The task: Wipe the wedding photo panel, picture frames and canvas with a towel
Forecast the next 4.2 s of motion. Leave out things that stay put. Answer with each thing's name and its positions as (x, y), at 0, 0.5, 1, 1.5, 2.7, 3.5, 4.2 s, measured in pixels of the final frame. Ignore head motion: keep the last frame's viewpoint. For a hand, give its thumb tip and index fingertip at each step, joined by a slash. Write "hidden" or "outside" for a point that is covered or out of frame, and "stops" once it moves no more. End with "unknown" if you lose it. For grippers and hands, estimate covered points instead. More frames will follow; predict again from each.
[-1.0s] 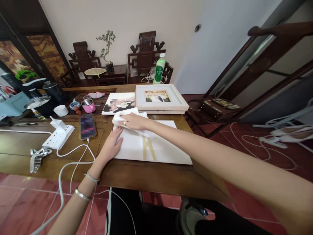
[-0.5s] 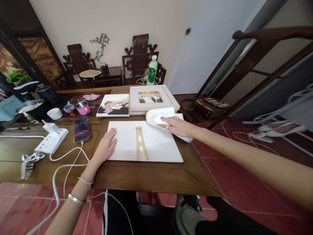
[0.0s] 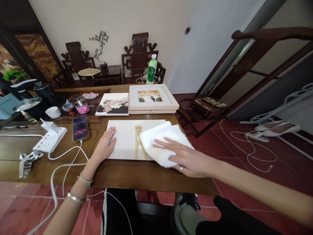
white towel: (164, 142) (155, 119) (161, 134) (159, 123) (166, 153) (156, 120) (163, 144)
right hand: (173, 162)/(170, 166) (160, 132)/(155, 131) (169, 152)/(159, 153) (173, 135)/(156, 136) (187, 168)/(169, 175) (155, 134)/(152, 133) (169, 166)/(162, 166)

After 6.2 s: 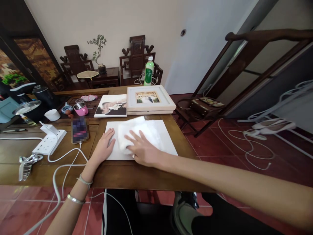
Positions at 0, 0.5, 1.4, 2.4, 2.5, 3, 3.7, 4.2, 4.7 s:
white towel: (137, 135) (133, 138) (134, 149) (125, 138) (126, 145) (134, 128) (139, 121) (154, 118) (162, 140)
left hand: (115, 139)/(117, 131) (114, 139)/(117, 130) (113, 138)/(116, 131) (106, 136)/(109, 124) (107, 136)/(109, 124) (114, 138)/(115, 130) stops
right hand: (133, 155)/(126, 150) (131, 158)/(122, 152) (127, 173)/(122, 167) (118, 159)/(114, 155) (121, 169)/(118, 164) (128, 139)/(124, 136) (139, 126)/(133, 128) (162, 130)/(150, 129) (170, 158)/(157, 159)

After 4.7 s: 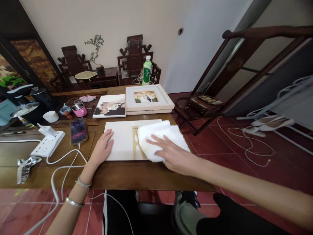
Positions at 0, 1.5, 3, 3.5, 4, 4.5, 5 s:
white towel: (160, 139) (163, 146) (165, 152) (149, 123) (140, 143) (133, 130) (133, 125)
right hand: (170, 158)/(156, 159) (164, 167)/(159, 168) (162, 176)/(157, 178) (140, 133)/(136, 133) (136, 169)/(128, 164) (132, 146)/(125, 143) (128, 141)/(122, 137)

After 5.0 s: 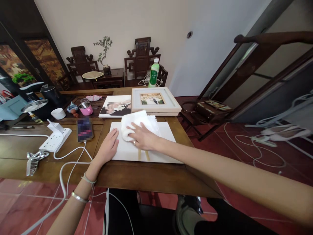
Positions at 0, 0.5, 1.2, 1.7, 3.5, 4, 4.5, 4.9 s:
white towel: (138, 126) (140, 151) (128, 143) (138, 130) (175, 129) (176, 131) (138, 138) (167, 121)
dark wedding photo panel with white back and stand: (144, 142) (144, 142) (144, 142) (144, 142) (144, 142) (145, 140) (146, 139) (148, 124)
left hand: (118, 140)/(120, 131) (117, 140)/(120, 131) (108, 129)/(111, 123) (118, 139)/(120, 132) (115, 138)/(114, 132) (113, 132)/(113, 134) unknown
right hand: (134, 141)/(127, 137) (133, 178)/(125, 170) (127, 164)/(121, 161) (132, 142)/(131, 141) (173, 143)/(169, 144) (168, 140)/(164, 142) (138, 174)/(133, 161) (167, 151)/(166, 151)

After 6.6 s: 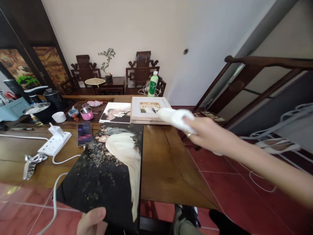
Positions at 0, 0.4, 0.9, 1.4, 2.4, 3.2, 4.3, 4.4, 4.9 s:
white towel: (179, 120) (160, 154) (161, 162) stops
dark wedding photo panel with white back and stand: (110, 168) (105, 162) (103, 152) (99, 148) hidden (109, 123) (116, 120) stops
white wedding portrait canvas: (116, 112) (116, 112) (116, 112) (112, 114) (106, 106) (112, 111) (116, 110) (116, 110) (122, 106)
left hand: (100, 206)/(100, 176) (105, 189)/(101, 168) (106, 172)/(103, 158) (102, 167)/(100, 155) unknown
right hand: (187, 132)/(180, 131) (170, 184)/(156, 174) (122, 122)/(122, 117) (123, 122)/(123, 119) (121, 106)/(118, 105) (122, 120)/(119, 117) (130, 120)/(127, 119) (130, 120)/(127, 119) (132, 118)/(127, 115)

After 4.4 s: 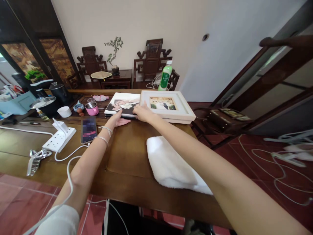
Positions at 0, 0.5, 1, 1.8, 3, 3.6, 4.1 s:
white wedding portrait canvas: (123, 104) (130, 100) stops
pale picture frame with golden-toned wedding photo: (163, 103) (163, 103) (163, 103) (174, 87) (117, 131) (115, 138) (112, 142)
left hand: (122, 109)/(125, 117) (124, 111)/(125, 119) (140, 107)/(135, 114) (149, 97)/(144, 98) (93, 150)/(92, 146) (90, 155)/(88, 154) (89, 159)/(84, 155)
right hand: (138, 116)/(135, 116) (140, 115)/(135, 111) (187, 109)/(192, 114) (204, 93)/(204, 98) (177, 150)/(184, 146) (197, 158)/(207, 164) (196, 155)/(207, 159)

